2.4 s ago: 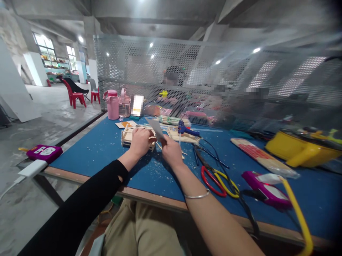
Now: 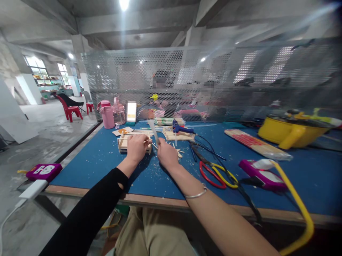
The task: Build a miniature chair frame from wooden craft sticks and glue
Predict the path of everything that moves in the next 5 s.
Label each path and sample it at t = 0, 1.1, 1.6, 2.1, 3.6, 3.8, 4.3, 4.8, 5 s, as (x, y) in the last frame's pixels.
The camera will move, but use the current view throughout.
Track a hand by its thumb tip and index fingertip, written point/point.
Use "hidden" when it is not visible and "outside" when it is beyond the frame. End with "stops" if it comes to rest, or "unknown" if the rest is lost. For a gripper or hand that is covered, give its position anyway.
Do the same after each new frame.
grey sandpaper sheet: (156, 135) (148, 133) (150, 132) (159, 129) (152, 133) (153, 130) (152, 132) stops

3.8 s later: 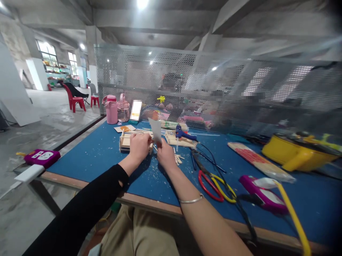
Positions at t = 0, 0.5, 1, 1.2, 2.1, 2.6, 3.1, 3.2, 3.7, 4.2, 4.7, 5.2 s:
grey sandpaper sheet: (156, 132) (155, 133) (155, 136) (156, 135) (151, 131) (153, 131) (153, 129) (153, 129) (154, 131) (151, 130) (154, 134) (178, 132)
right hand: (159, 145)/(155, 142) (161, 148)/(155, 143) (161, 147)/(156, 144) (160, 146)/(155, 145) (158, 146)/(155, 144) (156, 146)/(154, 145) (155, 146)/(153, 146) (154, 145)/(153, 145) (155, 145)/(152, 144) (156, 145)/(152, 144) (155, 146)/(152, 145) (175, 145)/(170, 145)

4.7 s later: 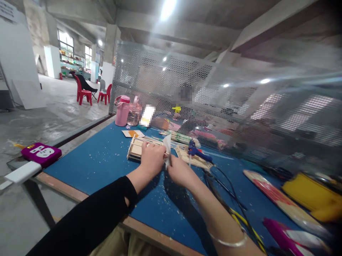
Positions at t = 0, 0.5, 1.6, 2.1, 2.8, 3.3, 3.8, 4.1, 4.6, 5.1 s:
miniature wooden stick chair frame: (145, 151) (145, 151) (145, 154) (151, 161) (150, 160) (151, 160) (147, 159) (148, 160) (145, 159) (144, 159)
grey sandpaper sheet: (167, 147) (195, 151) (189, 153) (179, 151) (178, 150) (191, 149) (195, 150) (179, 147) (182, 151) (182, 157)
left hand: (165, 155)/(163, 155) (166, 154)/(164, 153) (133, 145)/(129, 139) (144, 166)/(144, 160) (148, 165)/(145, 169) (136, 155)/(135, 156) (128, 152)/(127, 147) (164, 164)/(161, 154) (165, 162)/(164, 162) (165, 163)/(164, 162)
right hand: (167, 163)/(162, 159) (191, 166)/(184, 164) (180, 162)/(178, 162) (173, 159)/(173, 156) (172, 158)/(172, 155) (182, 156)/(179, 155) (181, 159)/(179, 161) (173, 162)/(172, 172) (172, 164)/(166, 171) (172, 166)/(165, 171)

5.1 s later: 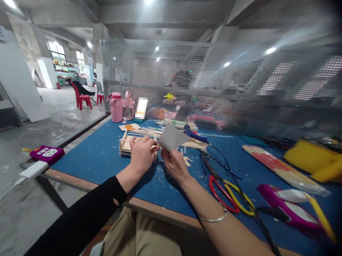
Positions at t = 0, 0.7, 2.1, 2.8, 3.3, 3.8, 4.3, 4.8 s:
grey sandpaper sheet: (172, 138) (185, 132) (164, 130) (166, 128) (163, 131) (164, 128) (156, 131) (158, 138)
right hand: (163, 147)/(159, 154) (170, 145)/(166, 154) (162, 148)/(159, 144) (163, 149)/(161, 149) (163, 147)/(162, 146) (170, 139)/(167, 137) (162, 145)/(158, 137) (163, 149)/(160, 143)

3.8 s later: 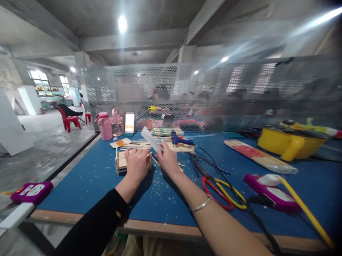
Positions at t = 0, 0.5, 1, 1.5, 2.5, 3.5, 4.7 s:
grey sandpaper sheet: (152, 139) (145, 144) (148, 151) (148, 150) (151, 154) (153, 155) (157, 146)
right hand: (159, 149)/(156, 148) (153, 157)/(148, 149) (154, 160)/(151, 154) (152, 158)/(151, 157) (154, 158)/(152, 156) (155, 158)/(153, 156) (163, 154)/(160, 149)

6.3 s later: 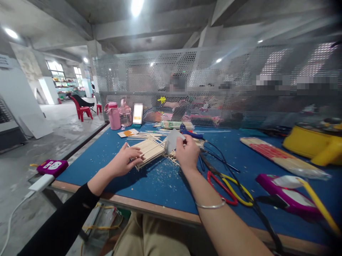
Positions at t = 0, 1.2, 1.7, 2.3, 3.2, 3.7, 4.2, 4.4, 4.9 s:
miniature wooden stick chair frame: (146, 151) (140, 148) (144, 156) (137, 154) stops
grey sandpaper sheet: (174, 141) (181, 137) (166, 143) (169, 142) (159, 138) (160, 139) (157, 139) (156, 138) (175, 136)
left hand: (141, 158)/(143, 161) (142, 156)/(140, 155) (159, 142)/(157, 142) (153, 140)/(154, 142) (154, 142)/(153, 142) (154, 141)/(153, 142) (153, 141)/(151, 141) (154, 141)/(151, 141) (149, 138)/(151, 137)
right hand: (180, 138)/(178, 136) (191, 134)/(191, 133) (167, 140)/(165, 140) (170, 140)/(167, 145) (161, 145)/(155, 140) (161, 146)/(154, 140) (161, 145)/(155, 140) (160, 145)/(154, 140) (177, 137)/(174, 134)

